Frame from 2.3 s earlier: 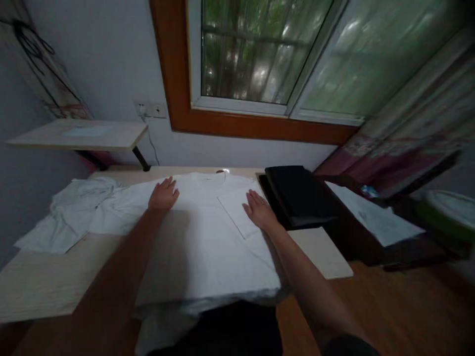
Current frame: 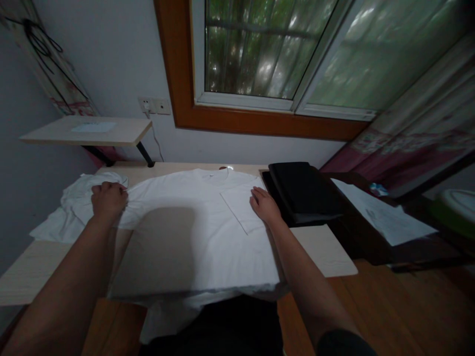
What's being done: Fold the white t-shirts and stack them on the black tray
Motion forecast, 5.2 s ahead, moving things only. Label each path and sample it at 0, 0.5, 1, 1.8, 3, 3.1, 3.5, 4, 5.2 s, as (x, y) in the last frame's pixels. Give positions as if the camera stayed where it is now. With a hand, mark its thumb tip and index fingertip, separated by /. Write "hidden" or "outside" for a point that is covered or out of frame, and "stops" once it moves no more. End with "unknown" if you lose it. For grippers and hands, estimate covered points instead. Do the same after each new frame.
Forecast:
left hand: (126, 190)/(122, 189) (124, 186)/(118, 176) (119, 194)/(116, 194) (149, 175)/(145, 177) (140, 230)/(141, 213) (139, 230)/(142, 214) (136, 229)/(140, 214) (136, 232)/(143, 220) (139, 233)/(149, 224)
right hand: (253, 198)/(251, 190) (253, 198)/(251, 190) (253, 198)/(250, 190) (254, 198)/(251, 191) (210, 218)/(207, 214) (191, 229)/(189, 223) (152, 245)/(158, 238) (169, 234)/(169, 233) (201, 195)/(200, 187)

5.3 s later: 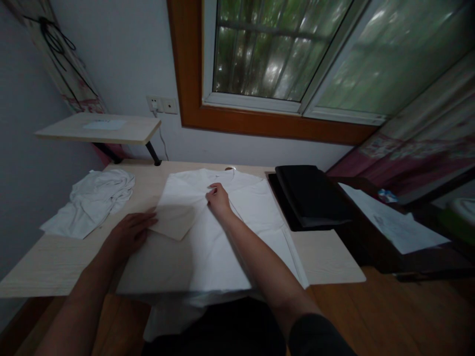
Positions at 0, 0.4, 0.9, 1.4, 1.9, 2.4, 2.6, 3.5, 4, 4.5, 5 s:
left hand: (147, 232)/(158, 222) (149, 232)/(159, 221) (179, 206)/(177, 195) (181, 185)/(177, 176) (179, 186)/(179, 186) (183, 215)/(183, 204) (171, 223)/(170, 212) (156, 225)/(162, 211) (156, 224)/(163, 210) (157, 209)/(162, 197) (160, 205)/(164, 195)

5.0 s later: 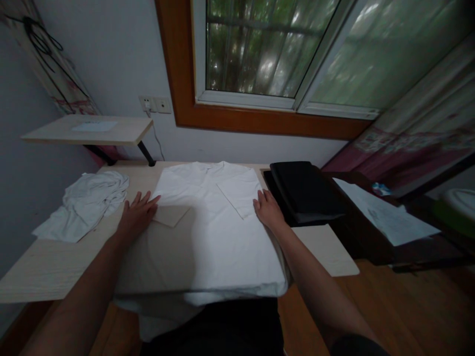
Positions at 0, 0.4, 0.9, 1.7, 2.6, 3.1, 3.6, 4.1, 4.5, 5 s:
white t-shirt: (207, 228) (207, 229) (207, 228) (207, 218) (208, 215) (209, 217) (208, 218) (208, 218) (206, 216) (205, 214)
left hand: (154, 206)/(159, 196) (154, 206)/(158, 196) (171, 207)/(172, 200) (174, 188)/(175, 181) (173, 183)/(176, 174) (163, 201)/(163, 189) (157, 216)/(160, 206) (155, 201)/(154, 190) (153, 192)/(154, 184) (151, 193)/(154, 186)
right hand: (256, 201)/(260, 192) (260, 205)/(262, 197) (244, 207)/(244, 198) (240, 188)/(244, 180) (239, 181)/(242, 174) (254, 196)/(255, 187) (259, 207)/(257, 198) (256, 198)/(260, 189) (255, 192)/(259, 186) (256, 191)/(257, 185)

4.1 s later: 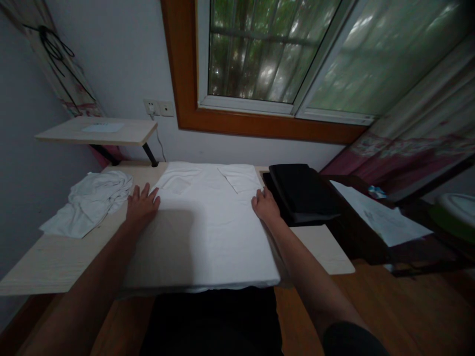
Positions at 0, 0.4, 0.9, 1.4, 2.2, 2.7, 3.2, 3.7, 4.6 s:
left hand: (158, 199)/(157, 189) (156, 191)/(157, 184) (154, 192)/(157, 185) (184, 185)/(182, 176) (185, 205)/(185, 194) (201, 204)/(204, 192) (171, 214)/(173, 201) (172, 220)/(173, 208) (158, 236)/(163, 220)
right hand: (255, 198)/(259, 190) (254, 192)/(258, 187) (256, 191)/(256, 186) (235, 183)/(237, 175) (233, 203)/(232, 193) (207, 204)/(209, 193) (254, 210)/(256, 199) (255, 212)/(258, 201) (262, 226)/(266, 213)

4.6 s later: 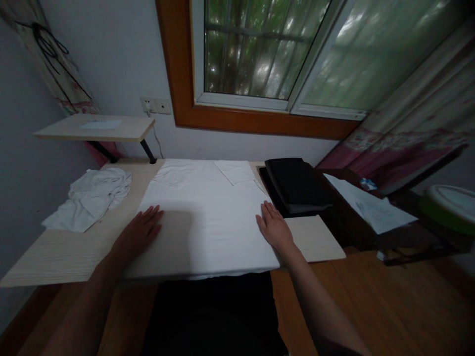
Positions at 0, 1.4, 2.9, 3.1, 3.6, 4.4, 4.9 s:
left hand: (159, 228)/(162, 213) (154, 189)/(154, 181) (158, 178)/(158, 171) (158, 179)/(158, 173) (162, 203)/(165, 194) (199, 209)/(202, 198) (174, 213)/(178, 203)
right hand: (259, 217)/(262, 205) (248, 190)/(252, 182) (246, 179)/(251, 172) (246, 180)/(250, 173) (252, 193)/(253, 186) (212, 208)/(212, 195) (245, 210)/(246, 199)

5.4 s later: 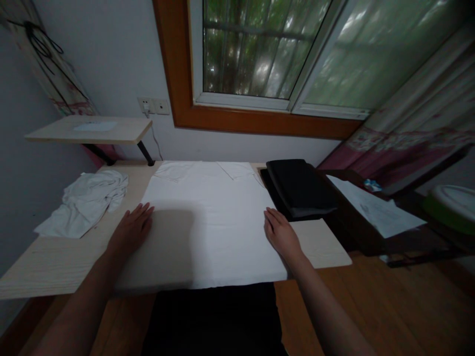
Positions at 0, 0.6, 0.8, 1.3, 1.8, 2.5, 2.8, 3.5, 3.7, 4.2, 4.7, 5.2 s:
white t-shirt: (206, 211) (205, 211) (205, 211) (205, 210) (204, 211) (201, 212) (188, 214) (185, 215) stops
right hand: (267, 221)/(263, 211) (271, 223)/(265, 217) (276, 225)/(272, 220) (280, 225)/(278, 220) (275, 230)/(273, 218) (237, 202)/(235, 195) (194, 201)/(192, 194) (217, 203)/(214, 203) (220, 207)/(219, 207) (231, 209)/(233, 207) (230, 215)/(228, 202) (228, 222)/(226, 220)

